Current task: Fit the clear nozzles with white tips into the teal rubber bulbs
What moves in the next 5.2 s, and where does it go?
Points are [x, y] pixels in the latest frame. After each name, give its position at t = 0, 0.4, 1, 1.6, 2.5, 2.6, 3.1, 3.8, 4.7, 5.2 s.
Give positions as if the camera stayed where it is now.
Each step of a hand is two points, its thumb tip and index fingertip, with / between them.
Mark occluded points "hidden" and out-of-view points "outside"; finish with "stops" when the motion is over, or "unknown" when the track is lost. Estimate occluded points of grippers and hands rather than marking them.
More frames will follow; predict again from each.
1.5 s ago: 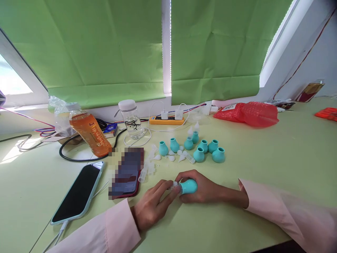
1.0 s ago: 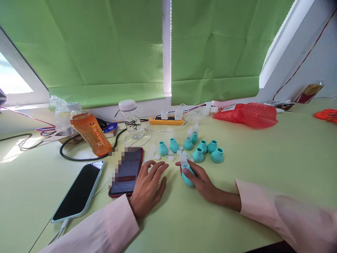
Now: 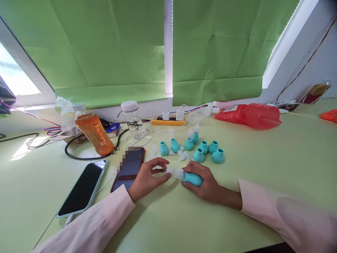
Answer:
teal rubber bulb: [193, 179] [193, 183] [190, 188] [189, 184] [197, 174] [205, 160] [216, 131] [211, 137] stops
clear plastic nozzle: [179, 174] [177, 178] [176, 184] [177, 182] [182, 172] [191, 155] [218, 121] [214, 131] stops
clear plastic nozzle: [190, 158] [190, 158] [190, 158] [190, 158] [190, 158] [190, 158] [190, 158] [190, 158] [182, 168] [180, 179]
white cone tip: [169, 170] [169, 178] [168, 183] [169, 180] [174, 173] [184, 153] [220, 116] [216, 126] stops
left hand: [170, 174]/[169, 165] [173, 183]/[171, 177] [174, 188]/[173, 184] [173, 182]/[171, 177] [166, 174]/[169, 167] [162, 171]/[171, 169] [167, 175]/[173, 175] [171, 184]/[177, 183] [162, 178]/[167, 172] [165, 181]/[165, 183]
right hand: [184, 183]/[181, 173] [184, 184]/[178, 177] [183, 192]/[176, 183] [178, 190]/[177, 185] [185, 178]/[184, 170] [194, 162]/[195, 155] [216, 125]/[219, 122] [219, 127]/[231, 117] [186, 177]/[178, 174] [183, 182]/[181, 182]

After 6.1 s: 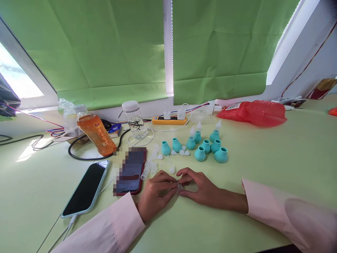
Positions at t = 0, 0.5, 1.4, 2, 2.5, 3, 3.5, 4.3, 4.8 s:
teal rubber bulb: [200, 154] [200, 154] [200, 154] [198, 156] [181, 178] [184, 179] [190, 182] [191, 187] [185, 184]
clear plastic nozzle: [179, 187] [178, 189] [178, 190] [179, 194] [171, 179] [168, 177] [174, 182] [179, 191] [171, 188]
left hand: [177, 188]/[183, 188] [176, 191]/[182, 189] [177, 196]/[181, 195] [179, 199]/[181, 197] [171, 184]/[174, 179] [170, 181]/[166, 174] [176, 187]/[175, 180] [177, 197]/[180, 189] [176, 192]/[174, 184]
right hand: [181, 194]/[177, 179] [181, 195]/[180, 190] [181, 196]/[176, 193] [192, 156]/[194, 150] [183, 188]/[175, 176] [185, 186]/[177, 176] [188, 184]/[182, 180] [192, 202]/[185, 192] [183, 182]/[176, 172]

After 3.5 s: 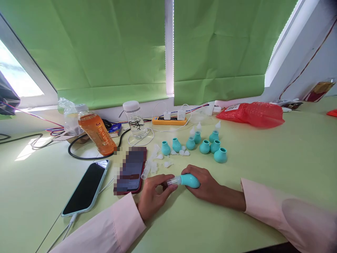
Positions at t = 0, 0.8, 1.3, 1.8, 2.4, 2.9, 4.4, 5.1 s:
teal rubber bulb: [190, 181] [191, 186] [186, 183] [161, 192] [167, 195] [169, 197] [192, 157] [192, 157]
clear plastic nozzle: [174, 181] [180, 190] [171, 187] [169, 183] [176, 187] [176, 190] [194, 150] [194, 150]
white cone tip: [167, 164] [167, 164] [167, 164] [167, 165] [180, 183] [181, 187] [195, 144] [195, 144]
left hand: [176, 186]/[175, 179] [177, 195]/[181, 188] [177, 190]/[175, 183] [173, 186]/[171, 188] [180, 191]/[172, 195] [181, 193]/[174, 198] [175, 191]/[179, 191] [176, 193]/[179, 195]
right hand: [188, 183]/[182, 179] [192, 201]/[185, 191] [184, 180]/[177, 171] [168, 168]/[167, 165] [184, 189]/[181, 187] [183, 195]/[184, 193] unknown

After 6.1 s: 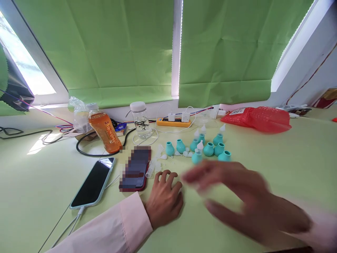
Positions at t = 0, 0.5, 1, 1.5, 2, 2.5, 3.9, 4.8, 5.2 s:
teal rubber bulb: [224, 157] [224, 157] [224, 157] [224, 157] [224, 157] [224, 157] [224, 157] [229, 161] [205, 173]
clear plastic nozzle: [158, 167] [167, 170] [175, 173] [177, 177] [180, 180] [181, 181] [180, 182] [175, 182] [177, 178]
left hand: [180, 195]/[182, 187] [182, 194]/[179, 177] [172, 184]/[181, 179] [176, 186]/[185, 181] [181, 190]/[187, 186] [180, 190]/[186, 185] [180, 189]/[186, 187] [177, 186]/[180, 177] [179, 184]/[177, 173]
right hand: [198, 188]/[186, 180] [179, 173]/[167, 166] [180, 170]/[176, 172] [182, 176]/[181, 176] [186, 181]/[183, 182] [188, 181]/[185, 183] [190, 183]/[190, 190] [229, 164]/[229, 159] [208, 184]/[203, 170]

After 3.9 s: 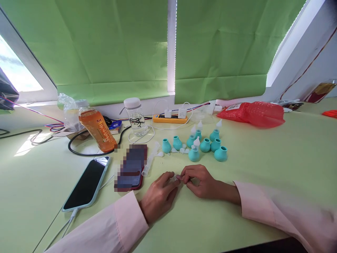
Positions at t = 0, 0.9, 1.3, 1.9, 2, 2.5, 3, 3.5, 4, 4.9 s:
teal rubber bulb: [221, 154] [224, 157] [201, 170] [190, 180] [189, 179] [191, 183] [194, 188] [194, 187] [193, 186] [198, 177]
clear plastic nozzle: [176, 179] [171, 179] [173, 176] [177, 181] [175, 180] [178, 187] [184, 192] [184, 191] [185, 185] [186, 175]
white cone tip: [160, 154] [160, 154] [160, 154] [160, 154] [160, 154] [160, 154] [160, 154] [160, 154] [160, 154] [168, 160]
left hand: [176, 187]/[182, 184] [173, 183]/[176, 174] [175, 182]/[173, 170] [180, 185]/[180, 178] [179, 185]/[178, 178] [179, 191]/[182, 184] [182, 199]/[188, 193] [182, 197]/[188, 188] [182, 199]/[187, 190] [169, 163]/[170, 158]
right hand: [186, 180]/[186, 188] [224, 159]/[225, 155] [204, 181]/[199, 167] [193, 181]/[185, 177] [192, 180]/[184, 178] [194, 194]/[191, 191] [199, 202]/[197, 196] [198, 204]/[196, 196] [192, 205]/[190, 195] [190, 186]/[187, 178]

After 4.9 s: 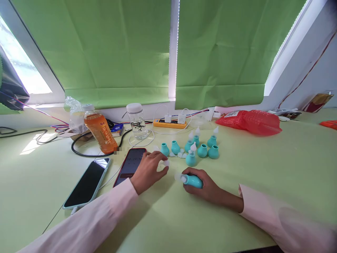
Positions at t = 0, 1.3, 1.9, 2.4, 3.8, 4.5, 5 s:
teal rubber bulb: [194, 181] [190, 194] [190, 189] [193, 190] [190, 190] [210, 188] [212, 165]
clear plastic nozzle: [181, 178] [177, 192] [176, 189] [176, 188] [175, 186] [204, 197] [212, 159]
white cone tip: [166, 163] [170, 190] [167, 187] [167, 186] [167, 184] [199, 202] [211, 154]
left hand: [166, 167]/[167, 162] [173, 197]/[173, 194] [172, 193]/[172, 188] [172, 193]/[173, 185] [169, 188]/[172, 176] [159, 176]/[160, 168] [147, 170]/[145, 172]
right hand: [185, 188]/[183, 182] [183, 200]/[178, 196] [179, 197]/[179, 194] [179, 189]/[182, 196] [179, 187]/[178, 189] [211, 203]/[201, 199] [214, 166]/[209, 160]

